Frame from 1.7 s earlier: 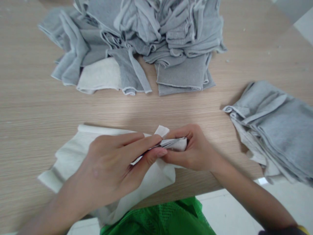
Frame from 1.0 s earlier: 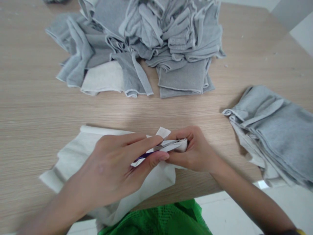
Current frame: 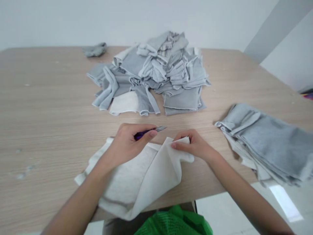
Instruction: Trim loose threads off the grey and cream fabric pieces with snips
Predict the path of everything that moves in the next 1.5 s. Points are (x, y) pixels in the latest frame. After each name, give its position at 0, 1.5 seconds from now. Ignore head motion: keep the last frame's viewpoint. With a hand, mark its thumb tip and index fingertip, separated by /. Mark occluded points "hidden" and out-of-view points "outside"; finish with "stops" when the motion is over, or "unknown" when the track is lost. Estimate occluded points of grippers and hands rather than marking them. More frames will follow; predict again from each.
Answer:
purple-handled thread snips: (150, 133) (148, 173)
left hand: (157, 132)/(159, 131) (150, 178)/(154, 167)
right hand: (170, 148)/(172, 149) (207, 133)/(202, 126)

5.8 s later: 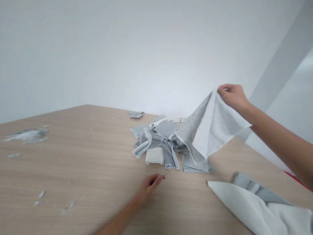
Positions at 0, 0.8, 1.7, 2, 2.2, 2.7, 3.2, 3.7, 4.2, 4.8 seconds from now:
purple-handled thread snips: (157, 178) (162, 202) (149, 206) (179, 226) (183, 233) outside outside outside outside outside
grey fabric piece: (213, 127) (234, 225) outside outside outside outside outside outside outside outside
left hand: (164, 176)/(165, 180) (194, 205)/(169, 176) (174, 224)/(160, 175) outside/(190, 229) outside outside outside outside unknown
right hand: (218, 89)/(216, 91) (205, 153)/(203, 154) (226, 203)/(213, 194) (230, 233)/(211, 217) outside/(218, 225) outside/(225, 228) outside outside outside outside

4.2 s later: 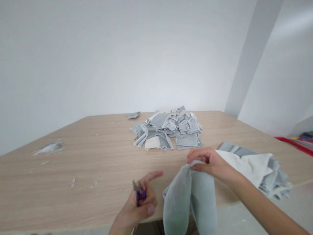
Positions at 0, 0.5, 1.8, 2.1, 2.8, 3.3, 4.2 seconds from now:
purple-handled thread snips: (168, 192) (170, 183) (120, 153) (133, 155) (158, 160) (124, 150) (144, 159)
grey fabric piece: (190, 196) (193, 198) (192, 154) (216, 162) (198, 169) (174, 153) (165, 166)
right hand: (189, 170)/(188, 166) (191, 174)/(187, 171) (222, 135)/(218, 136) (202, 141)/(198, 142) (204, 152)/(204, 149) (220, 135)/(221, 139) (193, 147)/(191, 149)

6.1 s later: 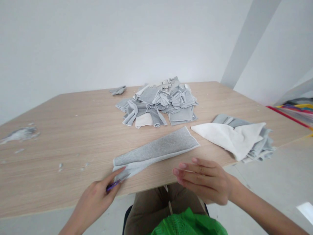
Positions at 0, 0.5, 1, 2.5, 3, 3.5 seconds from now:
purple-handled thread snips: (115, 185) (116, 185) (116, 185) (126, 162) (158, 146) (182, 134)
grey fabric piece: (156, 152) (156, 152) (157, 152) (159, 149) (181, 145) (181, 144)
right hand: (191, 187)/(176, 182) (190, 191)/(175, 187) (191, 187)/(176, 185) (147, 163)/(142, 159) (191, 161)/(192, 150) (205, 159)/(205, 151)

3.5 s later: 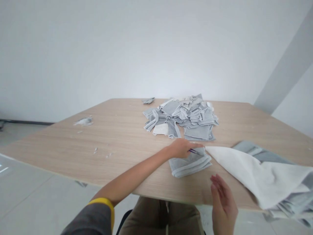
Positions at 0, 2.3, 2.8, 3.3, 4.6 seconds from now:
purple-handled thread snips: (193, 151) hidden hidden hidden (181, 184)
grey fabric piece: (190, 161) (177, 164) stops
right hand: (214, 188)/(216, 178) (202, 177)/(201, 169) (193, 176)/(194, 171) (195, 180)/(193, 177) (192, 189)/(190, 181)

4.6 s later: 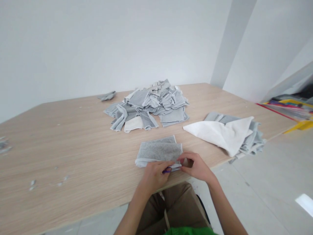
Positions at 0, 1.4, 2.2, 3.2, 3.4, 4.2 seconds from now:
purple-handled thread snips: (169, 170) (168, 171) (168, 175) (179, 163) stops
grey fabric piece: (159, 153) (161, 153) (164, 153) (167, 149) stops
left hand: (168, 169)/(175, 164) (171, 170)/(176, 165) (172, 173)/(174, 159) (178, 166)/(178, 157) stops
right hand: (181, 169)/(177, 163) (180, 170)/(178, 167) (184, 162)/(183, 163) stops

